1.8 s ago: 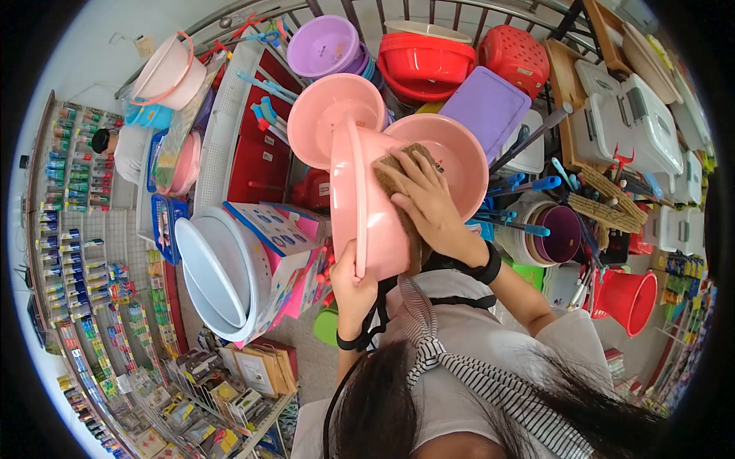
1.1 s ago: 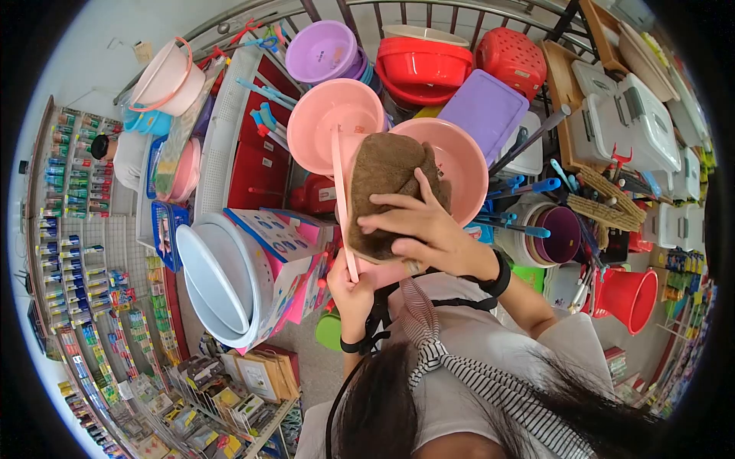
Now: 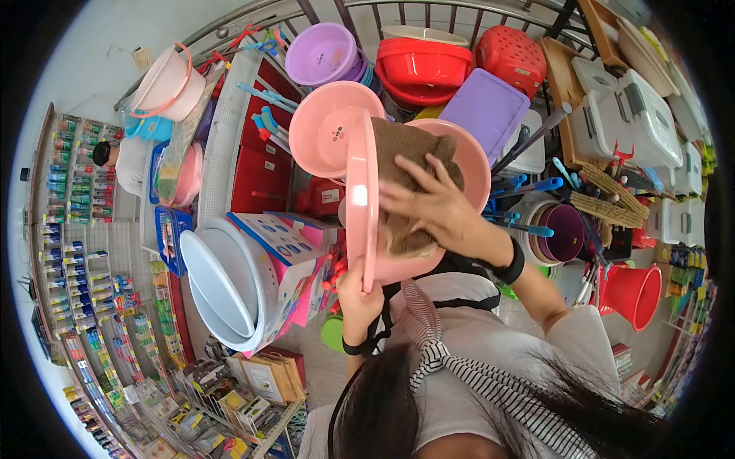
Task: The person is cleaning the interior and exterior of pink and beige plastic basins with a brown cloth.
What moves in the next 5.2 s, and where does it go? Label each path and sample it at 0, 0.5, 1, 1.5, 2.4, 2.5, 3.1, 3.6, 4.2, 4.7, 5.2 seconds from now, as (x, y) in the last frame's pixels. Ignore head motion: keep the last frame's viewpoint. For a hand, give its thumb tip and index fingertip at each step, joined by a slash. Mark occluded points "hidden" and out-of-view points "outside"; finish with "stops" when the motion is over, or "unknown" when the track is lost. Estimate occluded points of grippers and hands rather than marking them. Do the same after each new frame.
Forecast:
pink plastic basin: (388, 209) (394, 212) (370, 205) (383, 215) (383, 222) (387, 223) (382, 226) (389, 222) (387, 224) (383, 224) (378, 227)
brown cloth: (413, 178) (427, 165) (474, 143) (429, 163) (413, 194) (413, 163) (408, 177) (404, 190) (408, 192) (431, 156) (459, 164)
left hand: (372, 282)/(377, 260) (356, 285)/(362, 266) (330, 285)/(311, 247) (340, 289)/(327, 244) (338, 294)/(329, 248) (340, 294)/(333, 247) (346, 299)/(338, 253) (349, 301)/(338, 254) (348, 310)/(334, 264) (345, 314)/(335, 269) (335, 322)/(327, 274)
right hand: (415, 212)/(384, 183) (424, 167)/(413, 142) (496, 131)/(488, 118) (437, 162)/(432, 138) (419, 227)/(387, 211) (423, 185)/(396, 165) (406, 207)/(379, 183) (399, 211)/(382, 191) (406, 212)/(391, 186) (428, 152)/(423, 135) (454, 154)/(452, 146)

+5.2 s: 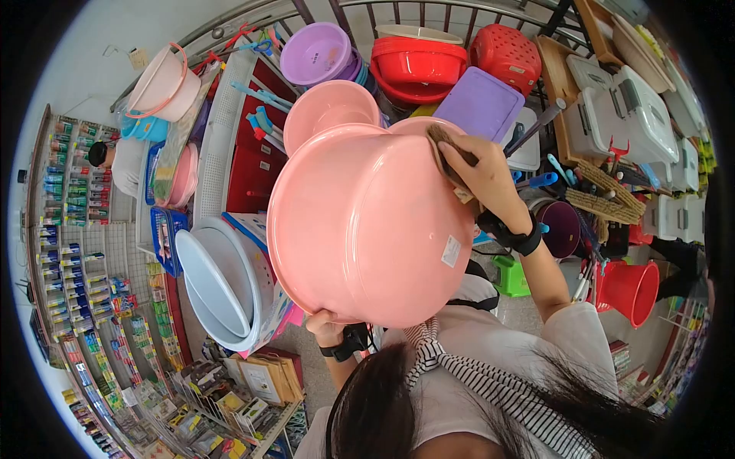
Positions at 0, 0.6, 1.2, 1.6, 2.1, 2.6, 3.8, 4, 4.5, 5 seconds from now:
pink plastic basin: (371, 224) (372, 221) (361, 209) (362, 215) (355, 220) (346, 219) (348, 212) (343, 209) (344, 204) (332, 201)
brown cloth: (451, 160) (440, 150) (433, 209) (424, 212) (412, 210) (429, 217) (400, 191) (391, 198) (422, 201) (395, 218)
left hand: (329, 319)/(320, 271) (334, 311)/(318, 266) (343, 297)/(316, 256) (342, 303)/(314, 262) (336, 310)/(306, 269) (323, 315)/(304, 279) (318, 306)/(306, 269) (316, 312)/(304, 272) (323, 296)/(303, 255) (310, 288)/(297, 254)
right hand: (447, 149)/(445, 141) (435, 139)/(429, 126) (395, 253)/(376, 227) (397, 247)/(372, 229) (398, 238)/(380, 220) (391, 259)/(369, 243) (404, 207)/(392, 186) (397, 209)/(384, 192) (386, 245)/(357, 238) (404, 227)/(390, 211)

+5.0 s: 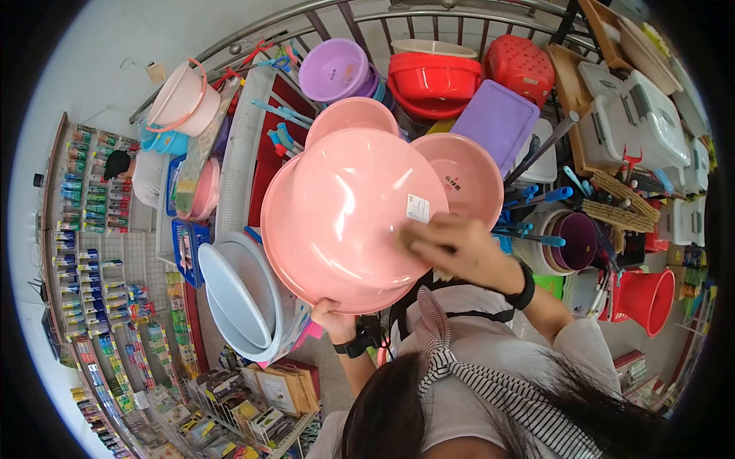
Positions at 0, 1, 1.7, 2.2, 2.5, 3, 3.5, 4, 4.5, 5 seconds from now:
pink plastic basin: (355, 219) (385, 243) (381, 246) (378, 247) (389, 241) (390, 241) (388, 242) (383, 242) (387, 248) (380, 245)
brown cloth: (416, 238) (458, 204) (442, 266) (442, 277) (404, 269) (420, 282) (438, 243) (438, 238) (471, 183) (463, 190)
left hand: (333, 303)/(320, 269) (334, 293)/(325, 275) (324, 293)/(325, 276) (317, 299)/(326, 282) (328, 301)/(338, 277) (329, 304)/(338, 281) (325, 312)/(331, 285) (346, 316)/(331, 293) (337, 317)/(336, 297) (346, 312)/(333, 295)
right hand: (425, 246)/(411, 231) (459, 202)/(452, 196) (427, 289)/(416, 275) (405, 308)/(382, 292) (404, 285)/(383, 272) (429, 296)/(403, 288) (444, 264)/(428, 248) (447, 242)/(434, 231) (474, 190)/(470, 173) (463, 193)/(456, 177)

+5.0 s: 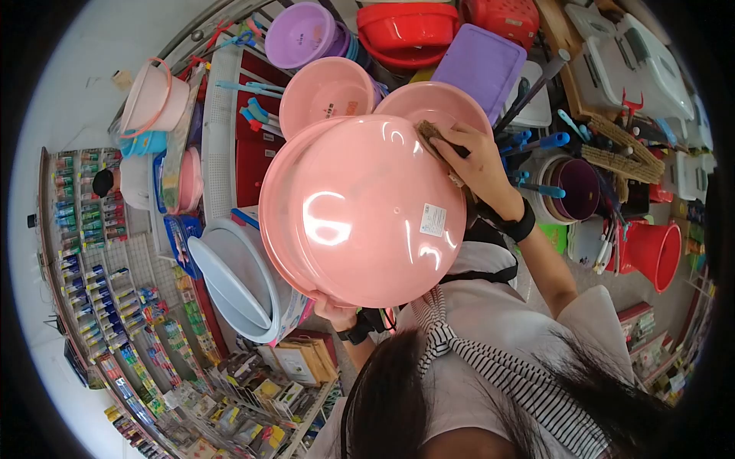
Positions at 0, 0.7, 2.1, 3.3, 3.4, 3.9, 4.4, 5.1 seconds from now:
pink plastic basin: (363, 210) (352, 206) (409, 167) (317, 106) (319, 105) stops
brown cloth: (440, 143) (391, 242) (534, 202) (377, 107) (381, 109) (387, 113) (389, 112) (480, 158)
left hand: (335, 286)/(321, 269) (312, 271)/(320, 250) (369, 224)/(343, 204) (312, 143)/(285, 155) (318, 143)/(290, 154) (332, 147)/(340, 154) (334, 150)/(341, 156) (376, 194)/(376, 192)
right hand: (439, 147)/(431, 130) (395, 258)/(376, 243) (507, 175)/(519, 180) (362, 84)/(369, 70) (363, 84)/(371, 72) (372, 91)/(379, 80) (374, 89)/(381, 80) (502, 149)/(503, 150)

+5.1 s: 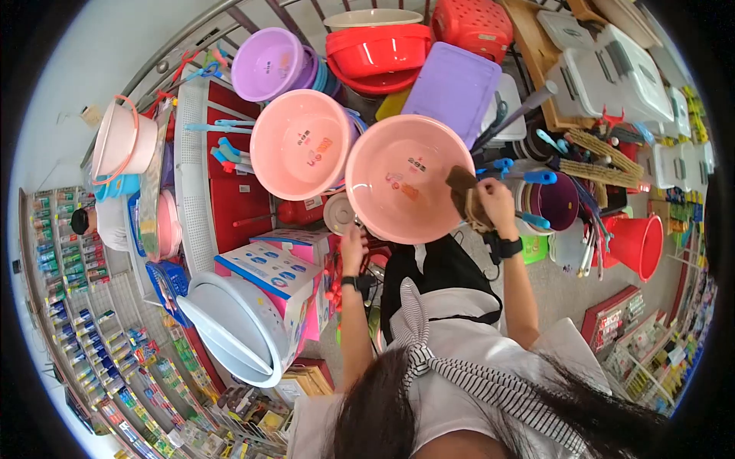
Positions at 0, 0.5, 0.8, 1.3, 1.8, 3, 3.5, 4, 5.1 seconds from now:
pink plastic basin: (410, 178) (414, 178) (415, 181) (414, 185) (413, 185) (400, 292) (403, 302) (409, 298) (422, 296)
brown cloth: (466, 195) (477, 239) (459, 230) (457, 231) (473, 231) (612, 236) (347, 294) (352, 260) (396, 251)
left hand: (362, 235)/(361, 231) (367, 210)/(357, 206) (365, 212)/(352, 205) (367, 214)/(355, 212) (361, 222)/(355, 219) (313, 332)/(284, 281) (335, 338)/(300, 283) (342, 341)/(306, 287) (349, 336)/(322, 284)
right hand: (488, 186)/(489, 185) (477, 226)/(483, 228) (461, 209)/(469, 209) (459, 211)/(471, 213) (469, 208)/(476, 207) (683, 290)/(681, 181) (378, 251)/(335, 253) (345, 278)/(320, 270) (365, 232)/(359, 216)

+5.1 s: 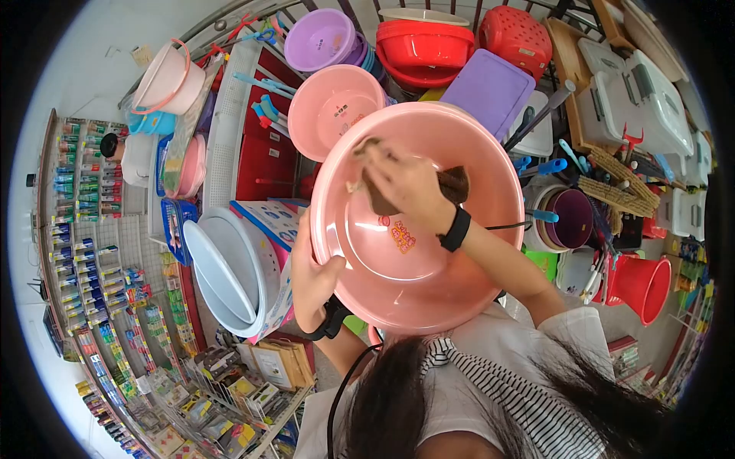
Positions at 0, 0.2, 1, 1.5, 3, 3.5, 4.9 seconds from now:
brown cloth: (400, 184) (401, 186) (419, 197) (378, 200) (425, 197) (434, 206) (450, 245)
left hand: (337, 258)/(324, 199) (336, 256)/(326, 196) (344, 258)/(333, 203) (345, 262)/(334, 206) (341, 268)/(323, 213) (350, 262)/(334, 210) (344, 261)/(328, 217)
right hand: (374, 160)/(371, 143) (367, 171)/(365, 153) (354, 218)/(335, 200) (345, 194)/(332, 184) (410, 156)/(401, 148) (376, 197)/(374, 184) (434, 223)/(438, 212)

